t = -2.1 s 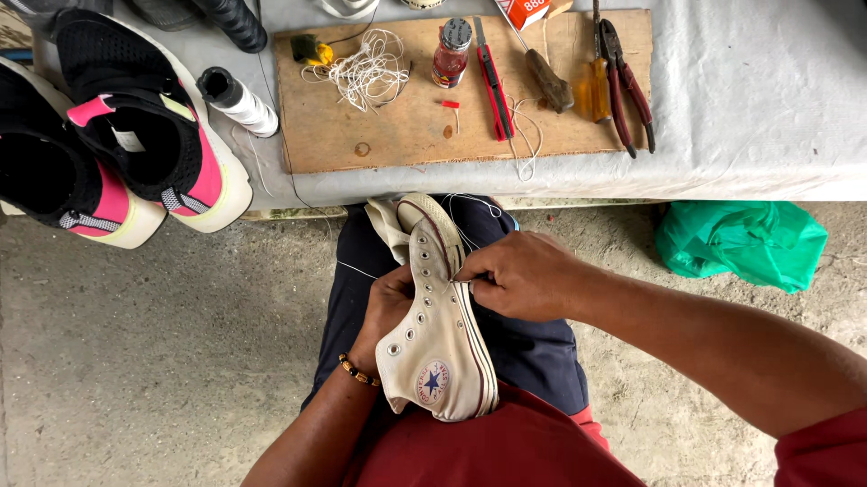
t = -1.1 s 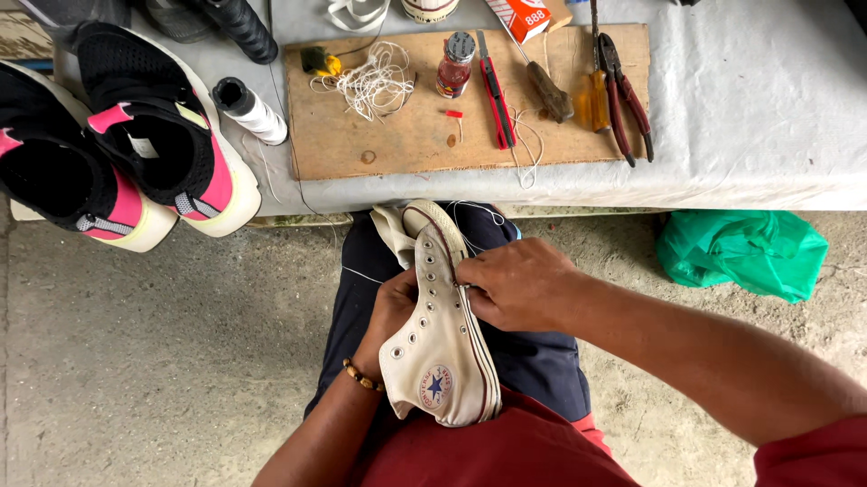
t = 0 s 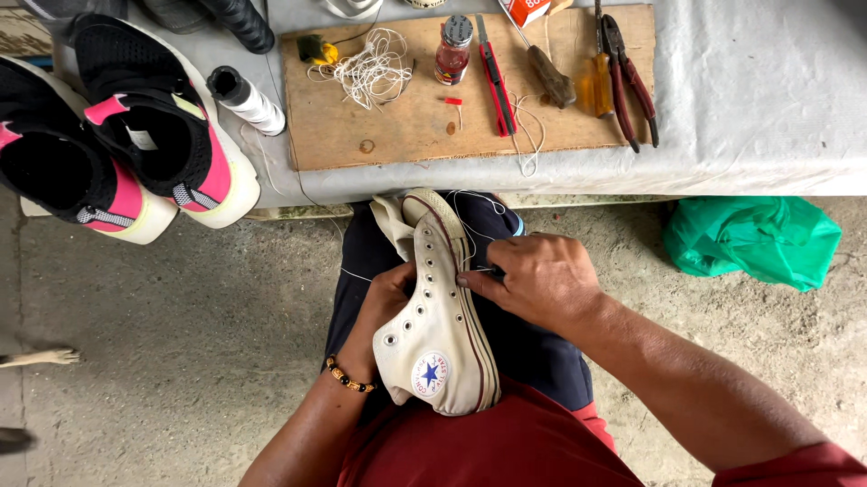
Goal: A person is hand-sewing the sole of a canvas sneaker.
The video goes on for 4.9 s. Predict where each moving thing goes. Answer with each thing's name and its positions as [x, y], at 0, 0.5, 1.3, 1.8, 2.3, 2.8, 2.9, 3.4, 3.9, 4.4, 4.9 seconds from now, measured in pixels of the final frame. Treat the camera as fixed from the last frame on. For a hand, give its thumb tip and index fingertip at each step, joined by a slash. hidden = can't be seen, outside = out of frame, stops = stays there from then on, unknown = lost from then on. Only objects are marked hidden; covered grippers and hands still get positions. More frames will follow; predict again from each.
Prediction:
stitching awl with dark red handle: [485, 273] [497, 294] [516, 289] [506, 284] [486, 271] [485, 270] [486, 270] [481, 272] [484, 274] [494, 292] [500, 297]
white stitching thread: [470, 235] [477, 269] [484, 284] [478, 273] [471, 232] [471, 237] [472, 238] [470, 241] [473, 251] [473, 255] [469, 273]
left hand: [443, 283]/[445, 276] [446, 280]/[450, 264] [418, 287]/[430, 273] [453, 287]/[448, 276] [454, 284]/[450, 280] [424, 292]/[426, 263] [411, 291]/[415, 272] [382, 275]/[387, 280] [445, 278]/[449, 263] [431, 299]/[430, 287] [368, 273]/[351, 295]
right hand: [463, 281]/[499, 266] [486, 307]/[493, 317] [504, 292]/[492, 280] [492, 285]/[479, 269] [473, 276]/[465, 272] [480, 275]/[472, 265] [480, 280]/[475, 264] [477, 273]/[472, 267] [466, 280]/[489, 268] [481, 265]/[475, 290] [489, 284]/[475, 292]

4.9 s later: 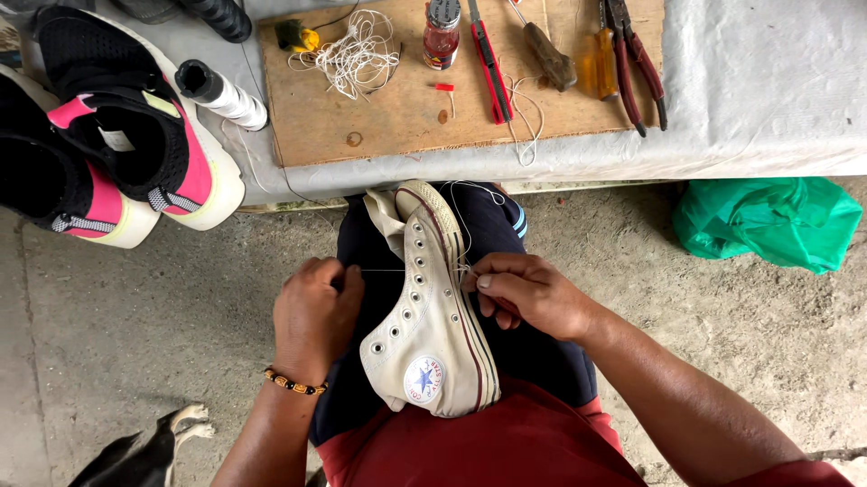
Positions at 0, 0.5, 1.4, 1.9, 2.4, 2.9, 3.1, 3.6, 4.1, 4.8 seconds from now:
white canvas high-top sneaker: [431, 308] [430, 308] [427, 310] [411, 346] [411, 346] [411, 346] [411, 346] [411, 346] [415, 328] [412, 322]
stitching awl with dark red handle: [496, 295] [497, 269] [560, 289] [715, 298] outside [778, 214] [609, 281] [535, 269] [560, 305] [486, 267]
white stitching thread: [463, 269] [462, 261] [499, 271] [571, 282] [564, 232] [533, 224] [519, 286] [483, 255] [486, 274] [467, 257]
left hand: [360, 271]/[343, 294] [396, 283]/[392, 267] [388, 259]/[388, 247] [492, 263]/[483, 272] [510, 264]/[508, 263] [504, 257]/[494, 261] [552, 222]/[540, 225] [354, 257]/[352, 256] [433, 284]/[423, 264] [438, 321]/[432, 313]
right hand: [484, 282]/[470, 289] [483, 265]/[472, 253] [550, 296]/[510, 288] [646, 330]/[635, 304] [855, 393]/[803, 128] [724, 221]/[697, 160] [565, 298]/[547, 277] [533, 284]/[527, 249] [557, 314]/[554, 300] [467, 269]/[465, 261]

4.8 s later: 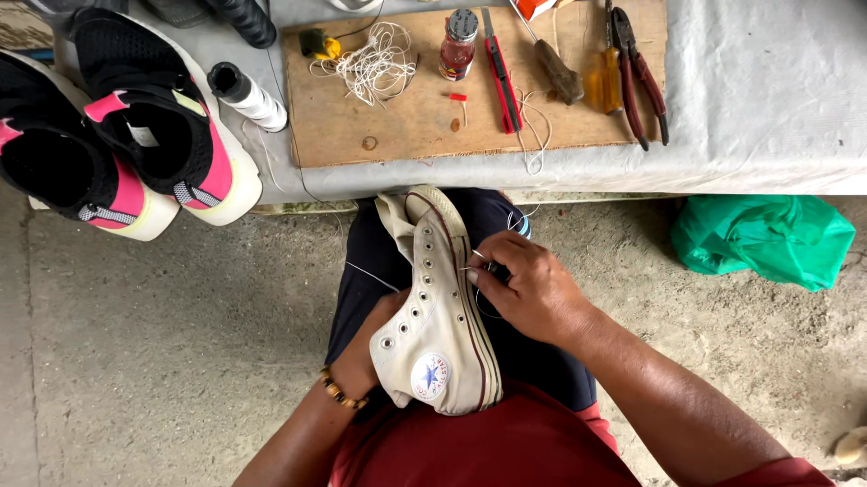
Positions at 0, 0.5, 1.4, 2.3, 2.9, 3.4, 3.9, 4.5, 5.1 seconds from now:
stitching awl with dark red handle: [494, 271] [493, 273] [512, 263] [508, 289] [503, 290] [487, 279] [473, 281] [478, 279] [489, 276]
white stitching thread: [478, 260] [478, 259] [486, 256] [493, 245] [493, 245] [493, 245] [493, 245] [493, 245] [506, 237]
left hand: [448, 321]/[441, 314] [431, 287]/[428, 281] [413, 289]/[413, 260] [457, 287]/[450, 284] [450, 280]/[448, 281] [465, 284]/[463, 276] [460, 286]/[455, 276] [463, 289]/[456, 279] [405, 295]/[407, 297]
right hand: [476, 272]/[474, 265] [473, 276]/[468, 264] [489, 276]/[491, 241] [496, 293]/[478, 271] [493, 293]/[471, 275] [488, 281]/[468, 278] [482, 283]/[488, 286] [478, 276]/[471, 282] [483, 284]/[484, 274]

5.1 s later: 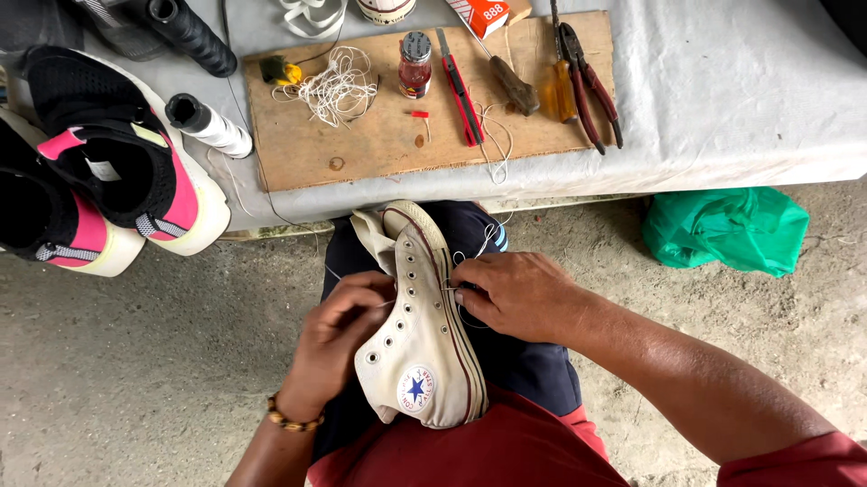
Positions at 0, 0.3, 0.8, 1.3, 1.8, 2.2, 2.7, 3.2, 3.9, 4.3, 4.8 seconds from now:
stitching awl with dark red handle: [465, 287] [463, 288] [470, 288] [504, 286] [481, 312] [482, 294] [481, 285] [486, 291] [479, 288] [480, 291] [565, 308]
white stitching thread: [474, 248] [475, 248] [463, 262] [464, 268] [450, 282] [453, 281] [452, 283] [455, 283] [449, 284] [453, 284] [490, 277]
left hand: [382, 311]/[384, 313] [400, 302]/[406, 292] [421, 301]/[423, 297] [415, 330]/[402, 319] [342, 294]/[327, 318] [370, 302]/[365, 279] [430, 314]/[421, 288] [433, 315]/[425, 297] [427, 308]/[422, 301] [430, 310]/[423, 300] [418, 278]/[417, 252]
right hand: [459, 294]/[460, 285] [455, 291]/[454, 281] [445, 295]/[484, 283] [503, 263]/[488, 277] [465, 299]/[451, 304] [468, 300]/[457, 295] [471, 286]/[458, 273] [476, 293]/[463, 279] [464, 291]/[450, 276] [469, 291]/[458, 281] [571, 296]/[528, 282]

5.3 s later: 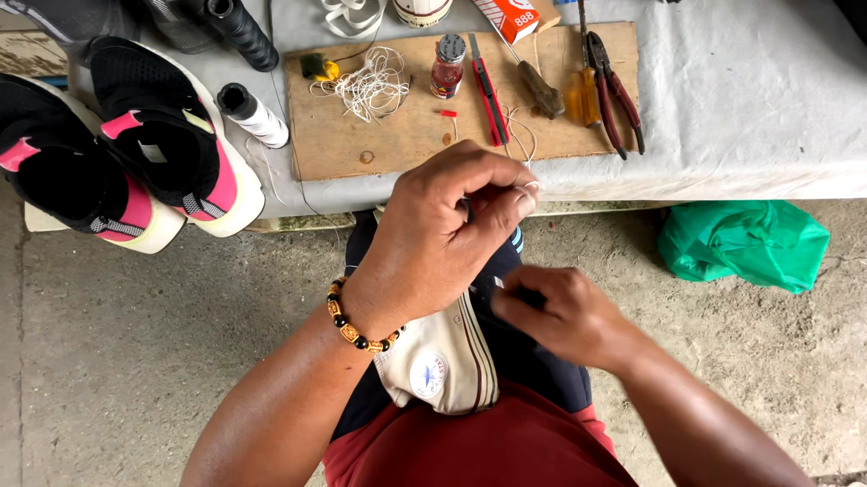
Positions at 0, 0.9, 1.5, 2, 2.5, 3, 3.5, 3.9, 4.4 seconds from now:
stitching awl with dark red handle: [522, 294] [518, 259] [493, 282] [489, 283] [479, 300] [507, 304] [494, 308] [492, 307] [469, 300]
white stitching thread: [530, 189] [482, 262] [481, 266] [479, 265] [489, 253] [495, 248] stops
left hand: [527, 195]/[531, 191] [412, 296]/[404, 287] [437, 288]/[441, 290] [438, 304]/[440, 315] [440, 325]/[444, 287] [441, 323]/[436, 294] [448, 303]/[441, 301] [442, 299]/[439, 304] [446, 307]/[444, 310]
right hand: [496, 302]/[506, 309] [504, 266]/[494, 242] [471, 283]/[466, 272] [469, 280]/[462, 273] [462, 307]/[462, 283] [505, 314]/[480, 294] [484, 311]/[464, 292] [482, 307]/[461, 291] [476, 303]/[476, 304]

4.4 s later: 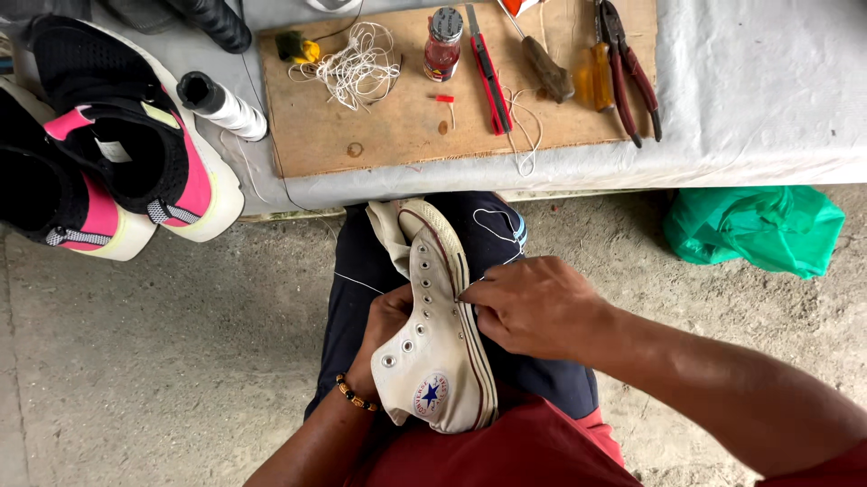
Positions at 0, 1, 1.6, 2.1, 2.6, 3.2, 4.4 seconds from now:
stitching awl with dark red handle: [469, 302] [468, 308] [491, 293] [494, 297] [496, 318] [506, 302] [551, 312]
white stitching thread: [507, 243] [507, 243] [537, 254] [537, 250] [519, 271] [499, 282] [515, 303]
left hand: [445, 306]/[443, 309] [453, 306]/[450, 298] [396, 286]/[406, 283] [447, 311]/[451, 298] [437, 318]/[423, 312] [355, 278]/[342, 298] [446, 276]/[468, 242]
right hand: [476, 305]/[477, 304] [469, 309]/[485, 307] [490, 295]/[494, 289] [480, 298]/[497, 292] [484, 292]/[469, 307] [495, 311]/[485, 302] [539, 309]/[513, 316]

